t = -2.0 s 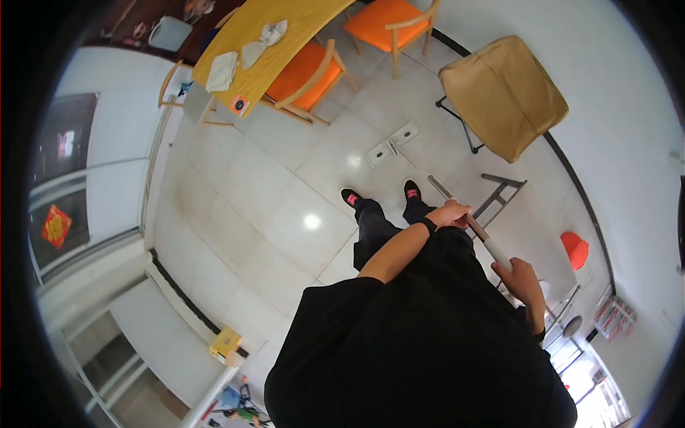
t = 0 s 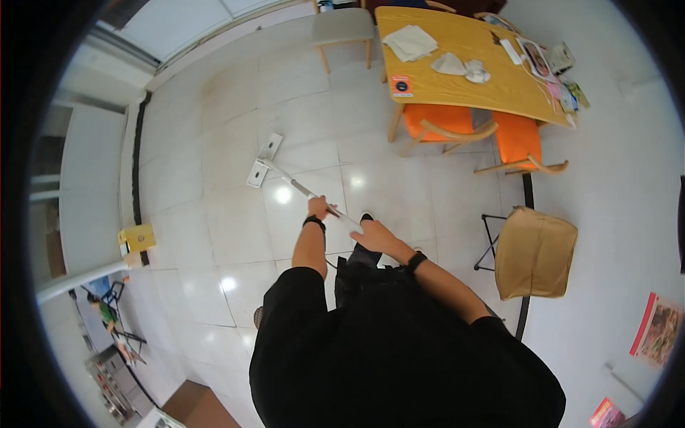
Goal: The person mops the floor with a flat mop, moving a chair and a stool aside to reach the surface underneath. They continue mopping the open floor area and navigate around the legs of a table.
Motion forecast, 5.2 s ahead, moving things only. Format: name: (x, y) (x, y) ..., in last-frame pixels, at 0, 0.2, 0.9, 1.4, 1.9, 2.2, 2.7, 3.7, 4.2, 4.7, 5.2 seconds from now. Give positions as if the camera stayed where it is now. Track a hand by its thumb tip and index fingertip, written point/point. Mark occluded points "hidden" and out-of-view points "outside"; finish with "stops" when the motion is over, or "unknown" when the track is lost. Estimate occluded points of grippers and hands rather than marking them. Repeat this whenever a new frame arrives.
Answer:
white flat mop: (300, 188) (276, 198) (352, 211) (420, 223) (397, 201) (351, 180) (270, 155) (365, 168) (407, 188) (350, 151) (324, 146)
left hand: (327, 201)/(326, 201) (302, 197)/(304, 201) (403, 232)/(395, 225) (454, 238)/(450, 242) (430, 216)/(425, 218) (385, 197)/(382, 196) (298, 165)/(301, 167) (395, 184)/(396, 188) (428, 227)/(427, 225) (372, 181)/(371, 184) (338, 160)/(337, 165)
right hand: (354, 235)/(365, 234) (330, 225)/(343, 223) (436, 253)/(445, 255) (496, 281)/(501, 285) (478, 254)/(481, 251) (427, 227)/(435, 225) (308, 189)/(323, 193) (425, 217)/(433, 222) (457, 258)/(459, 269) (375, 219)/(379, 227) (328, 189)/(328, 196)

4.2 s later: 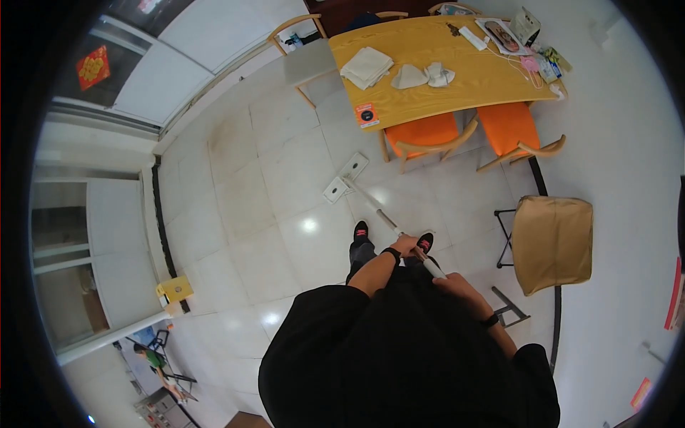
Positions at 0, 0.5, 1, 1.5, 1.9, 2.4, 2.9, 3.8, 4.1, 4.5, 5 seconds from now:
white flat mop: (385, 218) (327, 195) (302, 199) (332, 289) (333, 318) (304, 272) (263, 226) (290, 304) (295, 313) (271, 272) (235, 220)
left hand: (419, 247)/(418, 245) (357, 216)/(358, 218) (321, 204)/(322, 208) (350, 309)/(350, 306) (346, 350)/(349, 346) (329, 291)/(327, 296) (284, 241)/(285, 244) (314, 316)/(314, 319) (320, 321)/(319, 322) (300, 288)/(302, 290) (258, 235)/(258, 240)
right hand: (435, 279)/(441, 289) (352, 257)/(356, 263) (306, 240)/(307, 246) (345, 352)/(344, 361) (338, 390)/(340, 395) (312, 339)/(315, 343) (255, 279)/(257, 287) (298, 365)/(294, 365) (296, 374)/(297, 375) (281, 339)/(284, 342) (238, 270)/(242, 275)

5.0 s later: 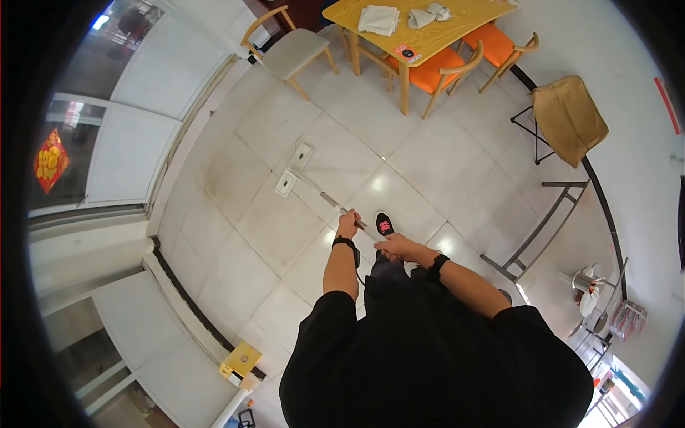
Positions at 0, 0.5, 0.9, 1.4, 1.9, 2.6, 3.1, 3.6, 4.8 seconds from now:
white flat mop: (329, 199) (339, 197) (391, 200) (515, 221) (539, 227) (526, 189) (506, 187) (504, 198) (506, 183)
left hand: (355, 211)/(358, 216) (372, 209)/(372, 208) (417, 215)/(417, 209) (515, 246)/(515, 248) (522, 258)/(518, 259) (513, 238)/(509, 240) (480, 225)/(473, 217) (481, 221)/(476, 222) (480, 206)/(474, 206)
right hand: (377, 245)/(384, 250) (385, 232)/(398, 240) (450, 242)/(462, 240) (541, 287)/(542, 291) (546, 292)/(540, 301) (533, 257)/(527, 266) (494, 244)/(486, 252) (485, 247)/(474, 249) (480, 227)/(477, 233)

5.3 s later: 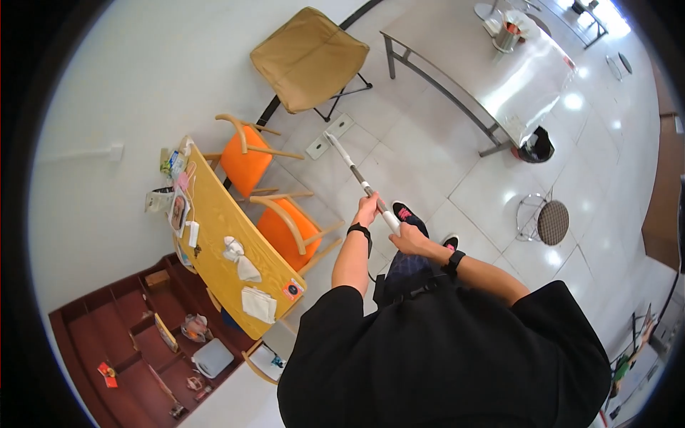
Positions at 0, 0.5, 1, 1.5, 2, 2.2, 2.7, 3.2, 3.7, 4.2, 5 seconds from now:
white flat mop: (359, 177) (360, 174) (440, 209) (506, 241) (492, 215) (476, 196) (426, 159) (397, 146) (445, 176) (504, 217) (472, 196)
left hand: (377, 191)/(380, 198) (380, 184)/(384, 190) (458, 208)/(461, 211) (528, 258)/(527, 259) (517, 237)/(517, 237) (510, 219)/(510, 220) (460, 184)/(458, 186) (422, 166)/(424, 171) (470, 192)/(470, 195) (520, 226)/(518, 224) (501, 205)/(502, 206)
right hand: (392, 236)/(403, 233) (399, 228)/(408, 233) (501, 258)/(507, 258) (553, 306)/(557, 303) (547, 281)/(551, 281) (540, 261)/(545, 262) (482, 224)/(489, 226) (438, 207)/(448, 215) (499, 234)/(504, 237) (567, 273)/(568, 268) (553, 245)/(554, 241)

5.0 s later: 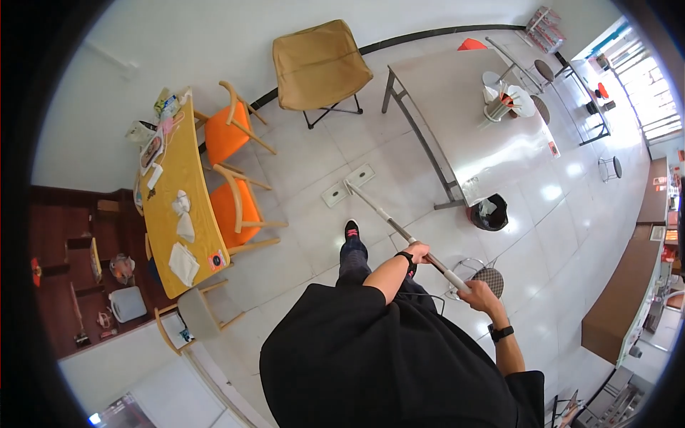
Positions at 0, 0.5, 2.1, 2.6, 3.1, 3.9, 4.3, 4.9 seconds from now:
white flat mop: (399, 229) (321, 183) (413, 237) (367, 203) (301, 159) (381, 173) (397, 193) (343, 209)
left hand: (428, 249)/(429, 250) (350, 201)/(351, 201) (436, 248)/(439, 249) (391, 218)/(395, 218) (329, 168)/(331, 171) (402, 179)/(403, 184) (422, 194)/(423, 198) (375, 207)/(375, 210)
right hand: (462, 293)/(465, 290) (363, 231)/(373, 232) (481, 278)/(488, 284) (433, 235)/(442, 243) (352, 174)/(368, 181) (455, 185)/(470, 190) (472, 201)/(483, 208) (412, 226)/(421, 239)

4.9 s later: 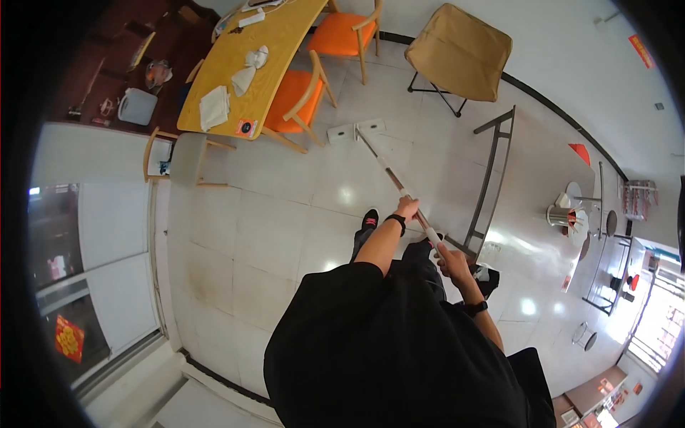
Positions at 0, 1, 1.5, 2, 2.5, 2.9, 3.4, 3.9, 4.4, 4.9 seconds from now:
white flat mop: (396, 181) (396, 229) (426, 319) (424, 311) (423, 255) (417, 214) (390, 185) (395, 216) (407, 297) (390, 317)
left hand: (418, 201)/(415, 202) (406, 247)/(405, 249) (430, 336)/(428, 338) (427, 326)/(423, 329) (429, 272)/(427, 276) (428, 239)/(425, 243) (396, 208)/(394, 212) (406, 237)/(404, 240) (423, 308)/(420, 312) (418, 327)/(414, 330)
right hand: (442, 245)/(439, 261) (417, 304)/(413, 315) (437, 390)/(434, 393) (431, 380)/(433, 380) (443, 329)/(448, 330) (443, 285)/(447, 287) (403, 256)/(408, 261) (414, 290)/(417, 291) (432, 365)/(436, 357) (428, 381)/(432, 374)

